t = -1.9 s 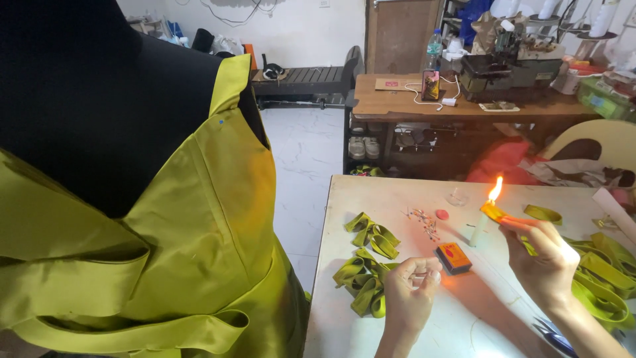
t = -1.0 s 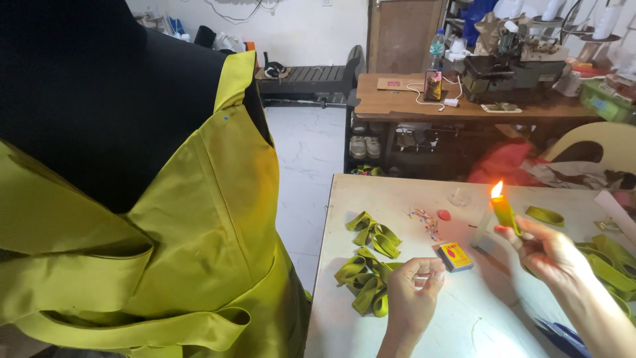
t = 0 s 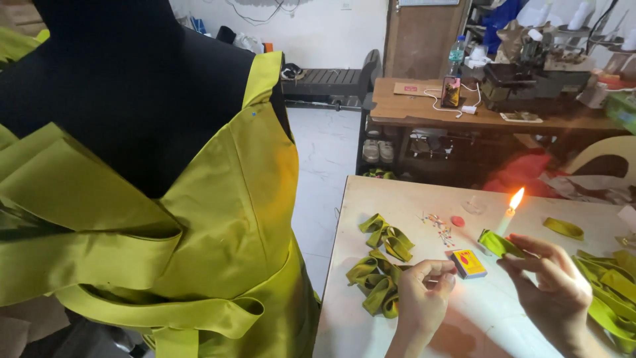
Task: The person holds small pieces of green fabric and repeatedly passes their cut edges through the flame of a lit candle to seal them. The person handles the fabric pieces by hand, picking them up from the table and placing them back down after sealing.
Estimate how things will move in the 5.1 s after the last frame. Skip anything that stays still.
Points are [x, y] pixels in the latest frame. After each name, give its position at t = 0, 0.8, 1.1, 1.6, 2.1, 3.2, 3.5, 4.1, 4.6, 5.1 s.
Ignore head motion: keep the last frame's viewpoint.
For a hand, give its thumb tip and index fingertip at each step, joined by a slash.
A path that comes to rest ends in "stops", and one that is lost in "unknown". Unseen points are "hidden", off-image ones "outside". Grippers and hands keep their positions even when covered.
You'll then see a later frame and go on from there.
green fabric loop: [497, 245] [511, 236] [523, 229] [533, 224] [513, 235] [497, 250] [491, 253] [491, 256] [486, 258] [502, 246]
left hand: [450, 275]/[456, 267] [451, 279]/[456, 272] [451, 279]/[455, 273] [452, 280]/[457, 271] [450, 279]/[455, 271] [449, 275]/[455, 266] [441, 281]/[446, 239] [442, 303]/[472, 246] [438, 307]/[470, 245] [438, 290]/[434, 231]
right hand: [503, 257]/[507, 261] [525, 240]/[519, 242] [535, 231]/[535, 232] [548, 227]/[546, 230] [526, 236]/[523, 236] [507, 273]/[513, 275] [503, 271]/[507, 271] [498, 271]/[502, 273] [495, 277]/[499, 277] [519, 246]/[515, 256]

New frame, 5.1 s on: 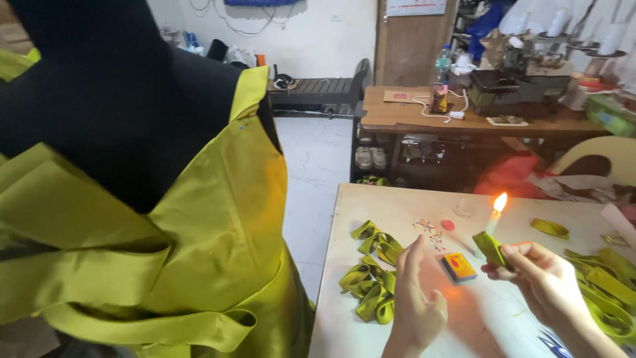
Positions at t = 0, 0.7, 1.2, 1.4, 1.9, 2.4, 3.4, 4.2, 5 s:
green fabric loop: [490, 249] [508, 231] [508, 229] [507, 229] [483, 247] [478, 255] [470, 263] [440, 273] [440, 283]
left hand: [427, 294]/[421, 236] [430, 298]/[424, 242] [430, 298]/[426, 244] [429, 298]/[426, 244] [431, 294]/[429, 248] [433, 303]/[436, 234] [456, 307]/[427, 237] [440, 277]/[443, 265] [445, 280]/[447, 279]
right hand: [506, 248]/[503, 258] [520, 233]/[520, 233] [518, 228]/[520, 230] [519, 229]/[516, 230] [496, 255]/[500, 260] [489, 269]/[490, 271] [478, 278]/[483, 280] [459, 276]/[459, 255] [460, 294]/[464, 268]

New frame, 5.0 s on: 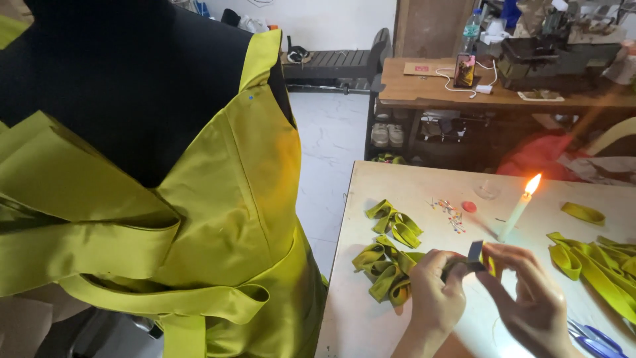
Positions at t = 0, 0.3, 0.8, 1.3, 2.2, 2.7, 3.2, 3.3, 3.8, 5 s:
green fabric loop: [405, 228] [405, 228] [405, 228] [405, 228] [405, 228] [402, 231] [447, 229] [459, 239] [472, 258] [475, 272]
left hand: [464, 264]/[466, 262] [461, 267]/[466, 265] [465, 264]/[471, 258] [460, 261]/[468, 259] [367, 230]/[367, 221] [359, 236]/[364, 227] [414, 241]/[419, 233] [428, 244]/[434, 238] [452, 253]/[451, 245] [464, 265]/[461, 260]
right hand: [479, 278]/[485, 251] [485, 262]/[489, 241] [489, 274]/[481, 256] [491, 275]/[478, 265] unknown

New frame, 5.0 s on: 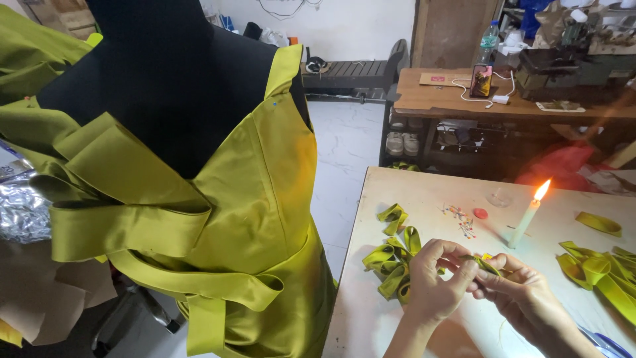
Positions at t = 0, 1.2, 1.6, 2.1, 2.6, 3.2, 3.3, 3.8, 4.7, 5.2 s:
green fabric loop: [479, 265] [471, 271] [473, 265] [472, 276] [475, 273] [586, 215] [577, 214] [563, 207] [552, 206] [549, 210]
left hand: [471, 263]/[469, 258] [463, 254]/[462, 265] [447, 243]/[461, 252] [460, 254]/[461, 262] [434, 239]/[457, 248] [443, 248]/[455, 253] stops
right hand: [479, 276]/[485, 273] [472, 281]/[482, 276] [475, 276]/[471, 267] [486, 270]/[471, 265] [492, 277]/[481, 264] [578, 221]/[591, 219] [572, 221]/[586, 218] [559, 215]/[571, 211] [553, 219]/[563, 213] [547, 221]/[555, 216]

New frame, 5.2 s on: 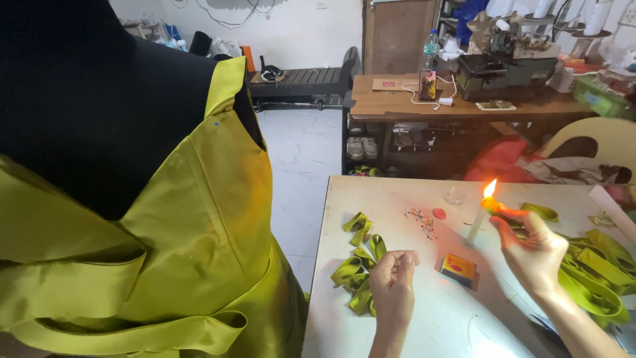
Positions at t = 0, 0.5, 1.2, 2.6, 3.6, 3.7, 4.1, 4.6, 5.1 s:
green fabric loop: [499, 210] [495, 212] [475, 238] [493, 223] [497, 208] [494, 210] [502, 206] [501, 206] [463, 255]
left hand: [407, 256]/[418, 260] [407, 256]/[417, 261] [417, 260]/[424, 259] [436, 267]/[435, 260] [432, 271]/[434, 264] [431, 271]/[434, 264] [432, 270]/[434, 263] [431, 271]/[434, 263] [438, 269]/[440, 262]
right hand: [497, 218]/[504, 212] [494, 220]/[501, 214] [489, 243]/[478, 239] [493, 233]/[498, 232] [501, 217]/[503, 213] [497, 219]/[499, 216] [504, 215]/[507, 211] [505, 216]/[506, 211] [473, 257]/[458, 254]

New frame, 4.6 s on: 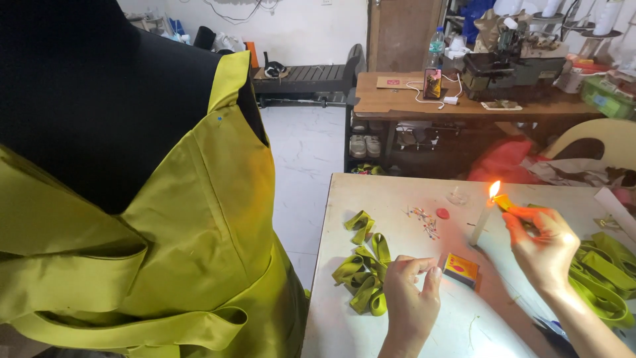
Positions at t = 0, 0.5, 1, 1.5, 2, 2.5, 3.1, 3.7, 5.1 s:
green fabric loop: [507, 206] [466, 255] [453, 268] [451, 265] [525, 212] [512, 205] [515, 205] [442, 264] [438, 269]
right hand: [510, 216]/[512, 211] [477, 257]/[462, 253] [460, 272]/[450, 265] [446, 293]/[461, 266] [527, 220]/[532, 214] [517, 211]/[522, 205] [521, 212]/[525, 205] [455, 271]/[440, 260] [478, 276]/[474, 258]

